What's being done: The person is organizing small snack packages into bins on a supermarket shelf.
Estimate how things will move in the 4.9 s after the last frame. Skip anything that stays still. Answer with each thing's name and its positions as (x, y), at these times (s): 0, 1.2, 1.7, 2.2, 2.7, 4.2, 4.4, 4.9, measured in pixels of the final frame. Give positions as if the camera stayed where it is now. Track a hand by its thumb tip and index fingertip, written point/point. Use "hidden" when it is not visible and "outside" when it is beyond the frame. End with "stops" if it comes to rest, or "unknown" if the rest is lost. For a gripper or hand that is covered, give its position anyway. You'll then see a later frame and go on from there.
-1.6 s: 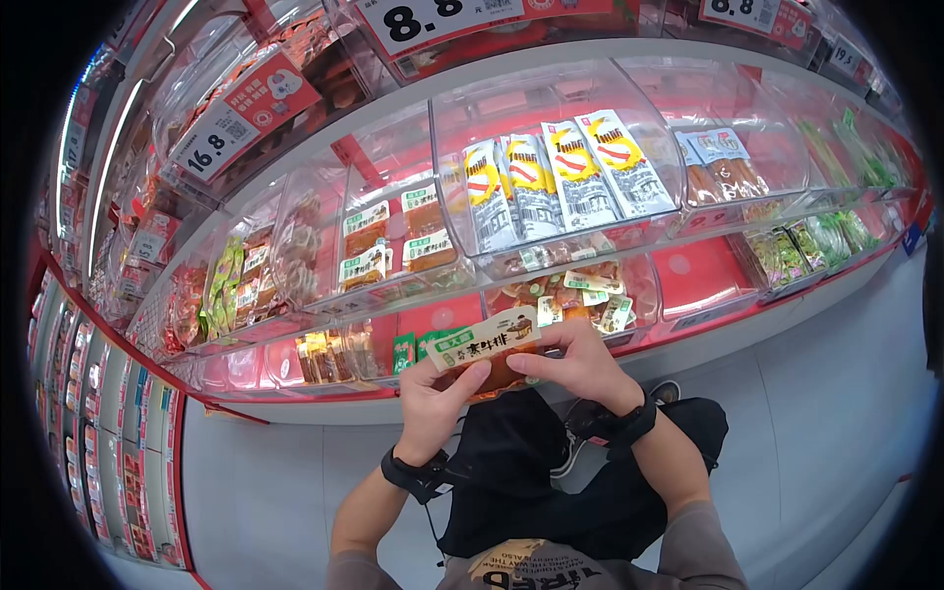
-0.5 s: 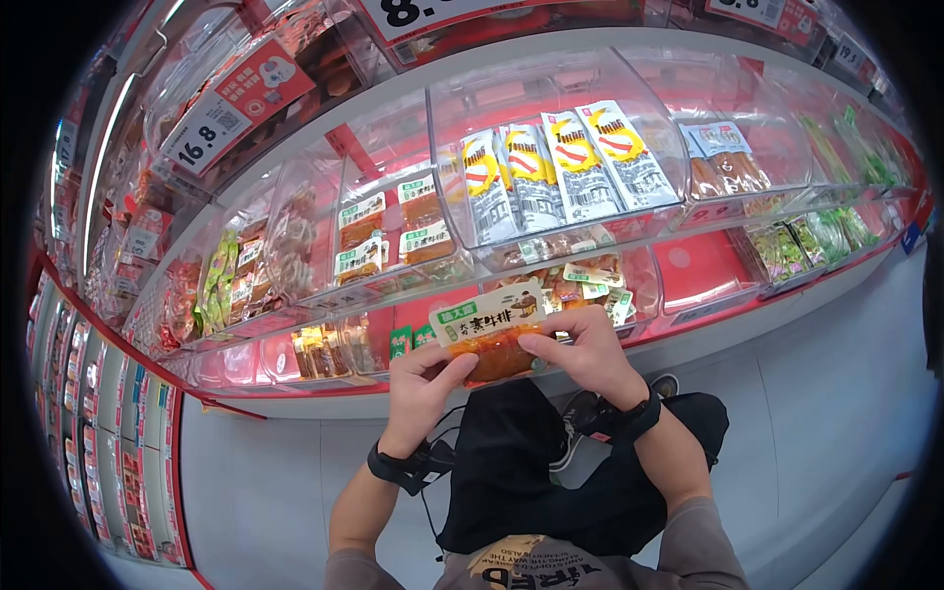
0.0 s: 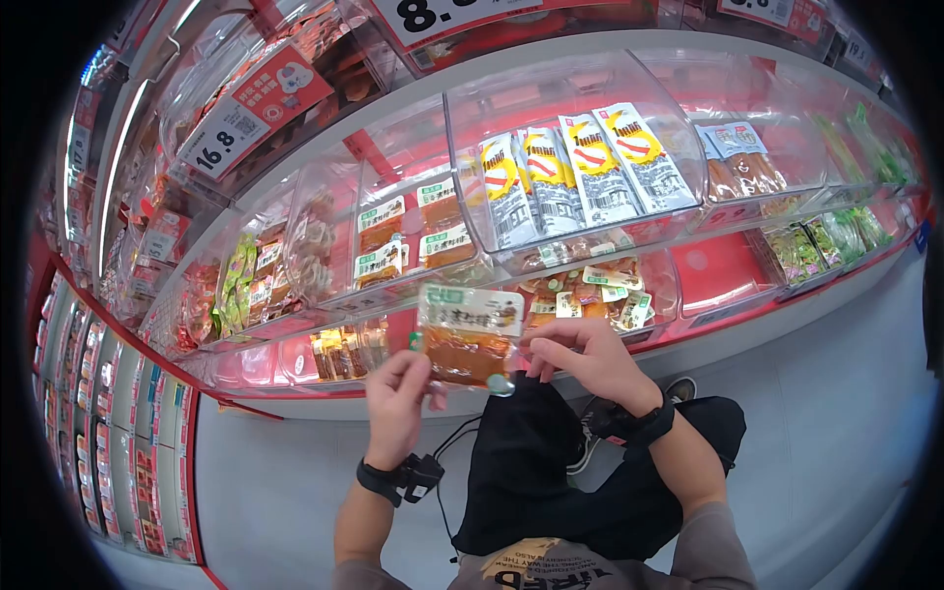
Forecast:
brown snack packet with white and green label: (468, 338) (416, 172) (434, 171) stops
brown snack packet with white and green label: hidden hidden hidden (582, 306) (539, 374) (533, 387) (534, 392) (533, 380)
left hand: (422, 359)/(433, 362) (415, 163)/(407, 167) (473, 404)/(489, 397) (494, 403)/(508, 405) (508, 377)/(509, 365) (497, 393)/(496, 402) (494, 394)/(499, 404) (483, 391)/(493, 374)
right hand: (536, 346)/(525, 351) (588, 297)/(587, 291) (587, 313)/(598, 275) (582, 300)/(579, 292) (552, 348)/(548, 334) (540, 390)/(534, 376) (539, 396)/(536, 384) (533, 385)/(531, 378)

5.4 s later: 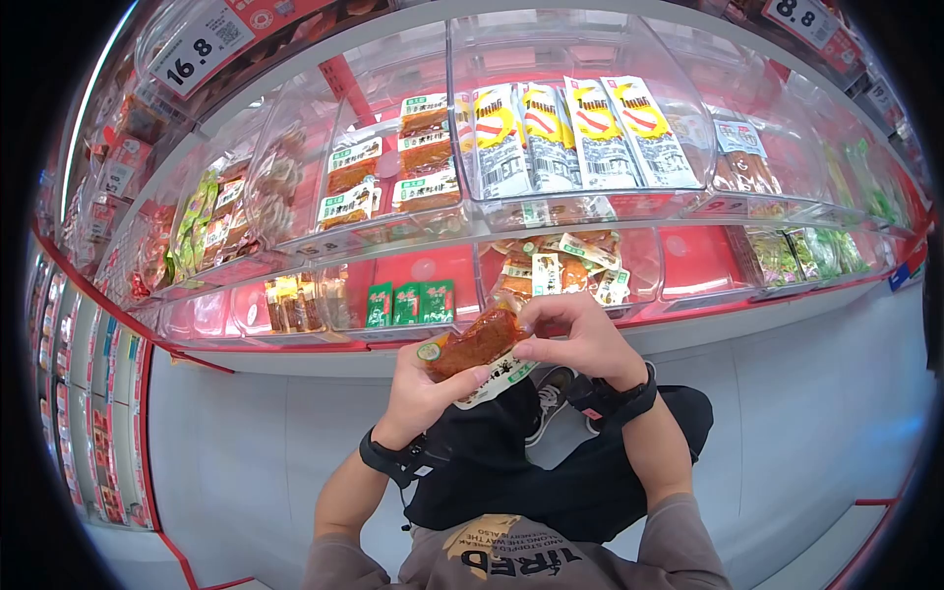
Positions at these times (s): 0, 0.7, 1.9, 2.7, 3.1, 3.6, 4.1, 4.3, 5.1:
brown snack packet with white and green label: (478, 355) (478, 355) (490, 383) (491, 389) (488, 372) (489, 380) stops
left hand: (487, 370)/(487, 334) (491, 365)/(493, 332) (504, 392)/(500, 376) (503, 395)/(497, 378) (498, 385)/(500, 368) (498, 393)/(501, 382) stops
right hand: (518, 348)/(511, 334) (500, 354)/(485, 331) (502, 347)/(504, 345) (499, 357)/(501, 354) (508, 342)/(507, 341) (503, 368)/(511, 360) stops

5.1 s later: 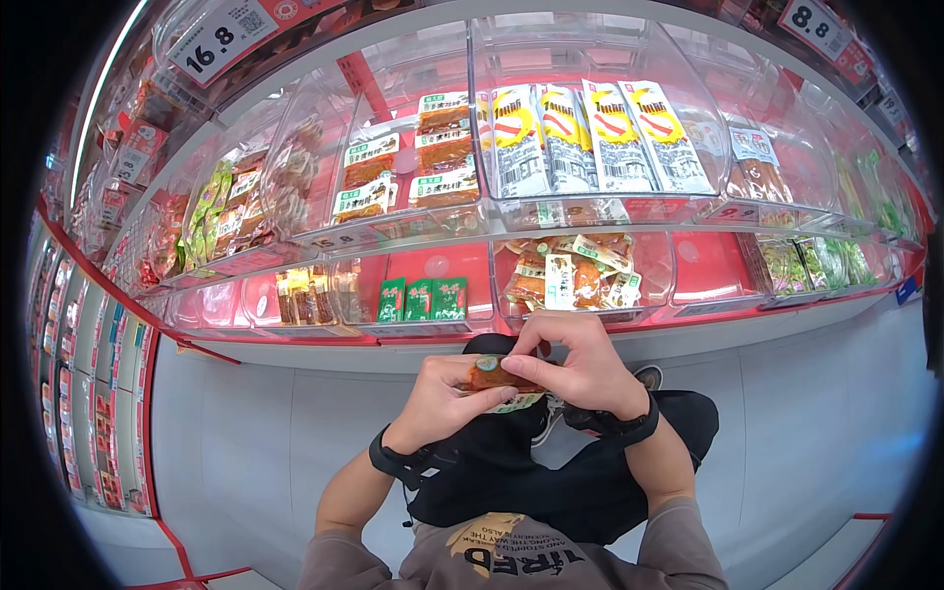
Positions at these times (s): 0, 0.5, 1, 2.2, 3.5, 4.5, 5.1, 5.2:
brown snack packet with white and green label: (500, 379) (501, 386) (472, 358) (483, 301) (504, 300) (379, 129) stops
left hand: (508, 393)/(510, 381) (505, 403)/(505, 390) (462, 367)/(454, 355) (463, 350)/(475, 343) (499, 374)/(525, 342) (367, 139)/(393, 115) (358, 139)/(386, 113) (362, 145)/(391, 122)
right hand: (511, 364)/(521, 359) (525, 376)/(527, 361) (529, 363)/(529, 344) (544, 331)/(541, 320) (544, 310)/(533, 311) (545, 307)/(528, 320) (552, 293)/(547, 297) (562, 292)/(562, 288)

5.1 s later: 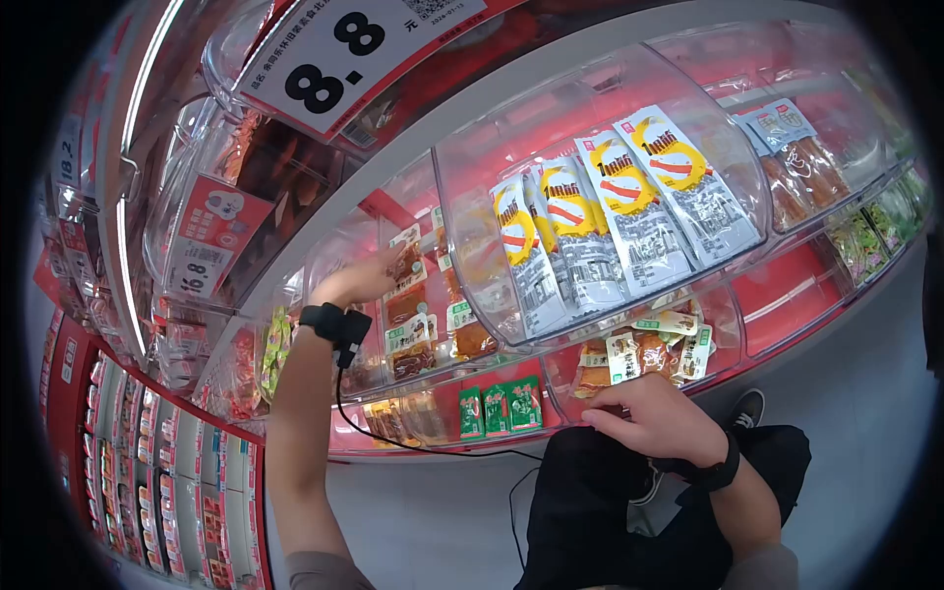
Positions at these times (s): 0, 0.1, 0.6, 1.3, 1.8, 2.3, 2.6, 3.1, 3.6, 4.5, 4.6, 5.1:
brown snack packet with white and green label: hidden hidden hidden (643, 359) (567, 407) (531, 421) (525, 421) (524, 418) (518, 429) (508, 436) (503, 435) (456, 439)
left hand: (381, 281)/(400, 242) (380, 299)/(402, 261) (523, 489)/(552, 477) (552, 477)/(566, 456) (551, 445)/(549, 435) (520, 456)/(516, 428) (513, 452)/(509, 426) (537, 453)/(535, 437) (537, 459)/(539, 451) (516, 470)/(524, 471) (514, 464)/(518, 469) (479, 474)/(463, 438)
right hand: (596, 417)/(595, 416) (616, 398)/(618, 389) (613, 400)/(623, 344) (636, 367)/(638, 352) (592, 400)/(586, 396) (558, 450)/(552, 434) (546, 456)/(543, 445) (543, 452)/(543, 441) (539, 457)/(535, 442) (533, 463)/(525, 451) (530, 462)/(526, 442) (520, 498)/(490, 445)

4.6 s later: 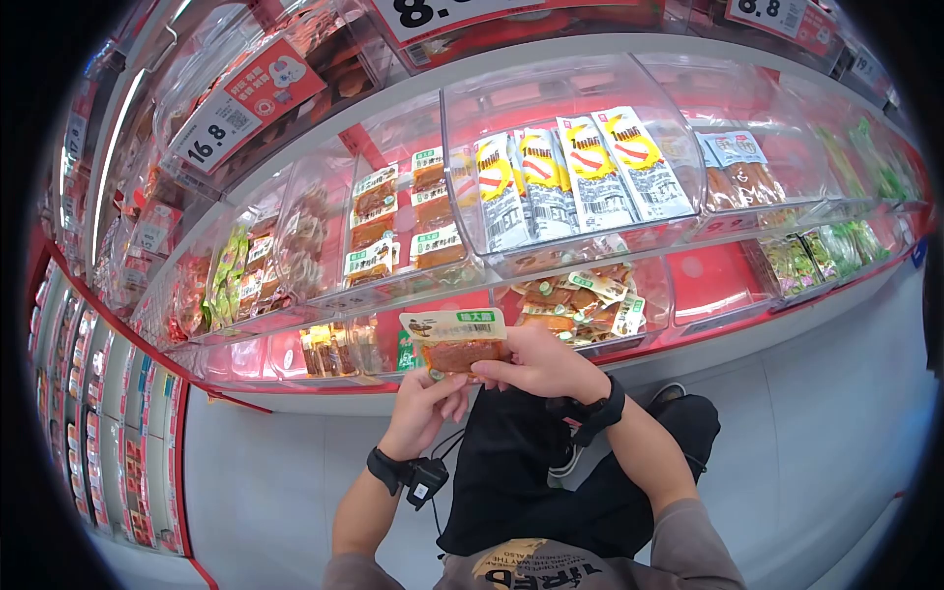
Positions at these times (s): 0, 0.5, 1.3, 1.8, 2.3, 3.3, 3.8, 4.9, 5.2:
brown snack packet with white and green label: (457, 341) (418, 332) (441, 340) (421, 222) (436, 243) stops
brown snack packet with white and green label: hidden hidden hidden hidden hidden hidden (540, 323) (482, 328) (469, 340)
left hand: (462, 375)/(465, 381) (432, 374)/(419, 341) (417, 371)/(409, 345) (405, 232)/(401, 226) (426, 265)/(401, 262) (430, 252)/(435, 260) (418, 241)/(420, 241) (468, 350)/(479, 345) (457, 356)/(461, 335)
right hand: (480, 368)/(476, 353) (469, 402)/(448, 342) (491, 336)/(493, 342) (497, 332)/(498, 338) (530, 301)/(534, 302) (534, 344)/(536, 326) (538, 331)/(541, 326) (516, 327)/(503, 328) (503, 343)/(495, 342)

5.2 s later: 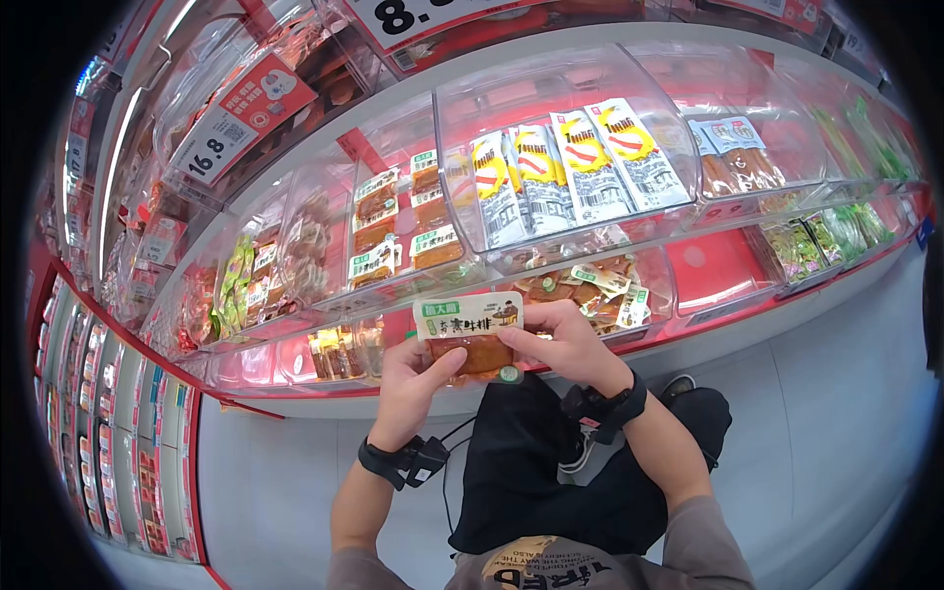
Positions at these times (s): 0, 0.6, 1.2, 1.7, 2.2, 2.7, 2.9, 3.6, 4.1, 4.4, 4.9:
brown snack packet with white and green label: (469, 336) (468, 348) (465, 338) (439, 362) (415, 384) (321, 389) (310, 381) (309, 308) (381, 194) (427, 196) (429, 206)
left hand: (458, 353)/(462, 332) (465, 353)/(466, 334) (445, 355)/(449, 337) (491, 478)/(505, 458) (391, 468)/(390, 442) (311, 413)/(317, 404) (299, 404)/(307, 395) (304, 348)/(301, 330) (377, 211)/(383, 219) (411, 206)/(418, 213) (402, 212)/(391, 214)
right hand: (502, 338)/(495, 337) (491, 350)/(479, 336) (489, 344)/(482, 333) (434, 428)/(441, 422) (431, 394)/(438, 395) (419, 385)/(431, 381) (428, 438)/(443, 435) (791, 479)/(784, 485) (557, 376)/(593, 372) (537, 376)/(553, 365) (580, 302)/(587, 300)

